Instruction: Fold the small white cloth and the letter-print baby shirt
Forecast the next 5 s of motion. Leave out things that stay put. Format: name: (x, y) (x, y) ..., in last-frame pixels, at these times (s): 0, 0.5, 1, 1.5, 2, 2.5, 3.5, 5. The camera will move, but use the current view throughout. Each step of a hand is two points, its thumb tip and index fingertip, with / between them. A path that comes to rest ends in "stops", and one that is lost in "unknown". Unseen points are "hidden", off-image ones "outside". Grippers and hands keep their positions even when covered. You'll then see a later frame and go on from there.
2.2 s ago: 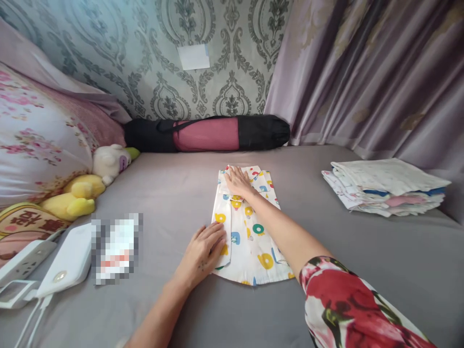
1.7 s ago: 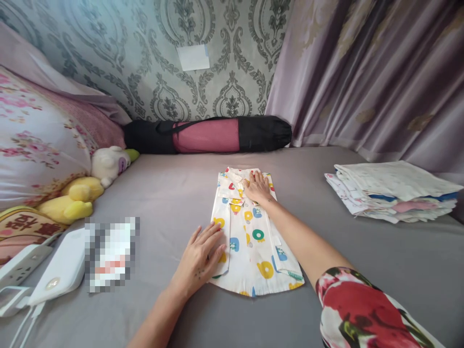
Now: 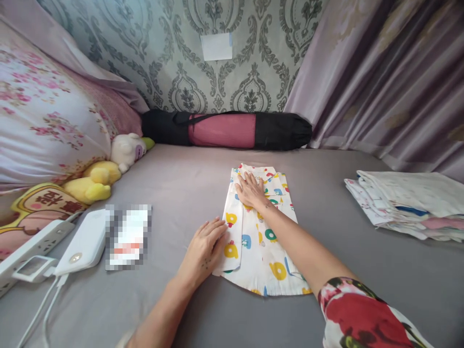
left hand: (225, 237)/(230, 229) (227, 238)/(233, 233) (227, 239)/(233, 235) (228, 239)/(233, 236) (233, 245)/(237, 236) (240, 256)/(241, 237) (244, 245)/(242, 222) (248, 296)/(258, 265)
right hand: (237, 184)/(239, 176) (233, 174)/(237, 169) (234, 175)/(237, 168) (242, 174)/(249, 169) (251, 182)/(254, 174) (251, 191)/(251, 181) (278, 236)/(277, 213) (288, 277)/(287, 266)

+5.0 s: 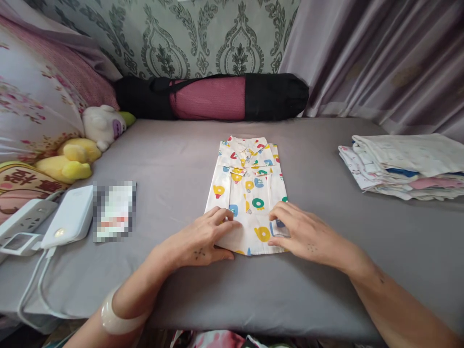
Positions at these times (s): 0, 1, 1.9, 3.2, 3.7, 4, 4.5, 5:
letter-print baby shirt: (249, 195) (249, 194) (249, 179) stops
left hand: (233, 255)/(243, 229) (211, 224)/(221, 222) (212, 199)/(213, 190) (237, 217)/(243, 201) (230, 209)/(235, 194) (230, 209)/(234, 194) (219, 202)/(219, 186) (231, 206)/(237, 197)
right hand: (272, 238)/(272, 229) (295, 228)/(287, 233) (288, 204)/(287, 208) (251, 228)/(240, 205) (259, 217)/(248, 201) (260, 217)/(248, 200) (274, 206)/(266, 189) (260, 216)/(246, 198)

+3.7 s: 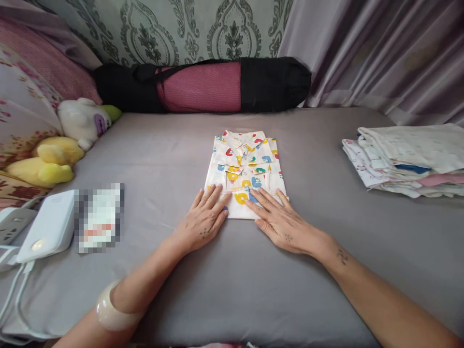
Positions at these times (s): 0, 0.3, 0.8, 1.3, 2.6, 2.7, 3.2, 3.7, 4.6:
letter-print baby shirt: (245, 176) (245, 176) (245, 176) (245, 176) (245, 175) (245, 173) (245, 175) (246, 196) (245, 176)
left hand: (226, 212)/(231, 195) (226, 212)/(230, 194) (214, 204)/(214, 186) (226, 210)/(233, 199) (232, 214)/(237, 208) (224, 211)/(232, 205) (198, 207)/(219, 198) (200, 231)/(212, 232) (213, 163)/(214, 163)
right hand: (257, 221)/(244, 203) (258, 220)/(245, 202) (273, 208)/(265, 188) (258, 220)/(243, 200) (272, 210)/(252, 199) (279, 208)/(258, 196) (300, 210)/(271, 193) (296, 236)/(279, 228) (276, 161)/(274, 163)

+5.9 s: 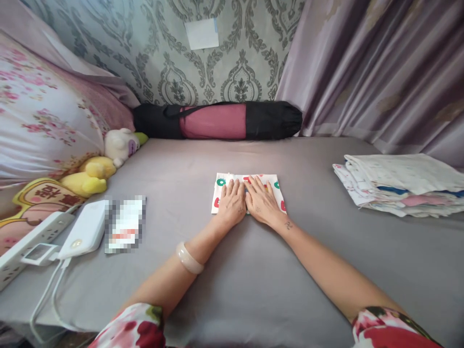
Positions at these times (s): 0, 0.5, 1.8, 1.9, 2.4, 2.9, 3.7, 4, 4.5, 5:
left hand: (244, 195)/(243, 184) (245, 196)/(243, 185) (232, 186)/(227, 177) (231, 187)/(226, 178) (242, 201)/(237, 189) (240, 196)/(238, 186) (241, 194)/(234, 183) unknown
right hand: (248, 194)/(245, 182) (249, 195)/(245, 182) (262, 188)/(268, 178) (263, 189)/(270, 179) (248, 199)/(251, 186) (248, 196)/(248, 183) (256, 193)/(257, 180) (257, 194)/(258, 182) (265, 188)/(267, 178) (264, 188)/(267, 178)

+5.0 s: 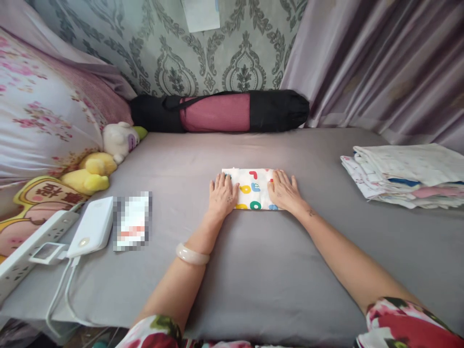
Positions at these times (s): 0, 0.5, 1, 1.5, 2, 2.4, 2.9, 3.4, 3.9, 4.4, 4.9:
left hand: (236, 185)/(229, 176) (235, 185)/(229, 177) (232, 184)/(229, 177) (226, 183)/(229, 177) (220, 185)/(225, 178) (218, 181)/(221, 174) (215, 180)/(218, 171) (214, 179)/(218, 171) (231, 186)/(236, 178) (237, 186)/(236, 179) (243, 191)/(239, 178)
right hand: (270, 182)/(273, 172) (256, 180)/(261, 171) (243, 181)/(247, 170) (241, 182)/(244, 171) (233, 182)/(236, 171) (226, 180)/(228, 169) (223, 185)/(222, 172) (224, 196)/(222, 180) (240, 187)/(240, 175) (245, 185)/(246, 173) (255, 185)/(255, 174)

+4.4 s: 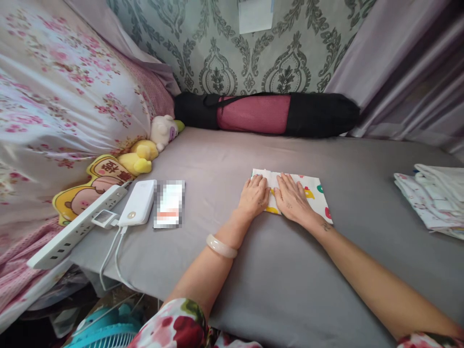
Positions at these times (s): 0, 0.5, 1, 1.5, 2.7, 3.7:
letter-print baby shirt: (289, 195) (289, 195) (289, 195) (289, 195) (293, 196) (312, 169)
left hand: (268, 189)/(268, 182) (274, 195)/(270, 182) (273, 195)/(269, 181) (269, 182)/(268, 179) (264, 173)/(265, 172) (270, 158)/(278, 156)
right hand: (277, 189)/(277, 177) (287, 191)/(287, 180) (301, 188)/(303, 178) (303, 186)/(301, 179) (305, 178)/(303, 178) (333, 171)/(321, 167)

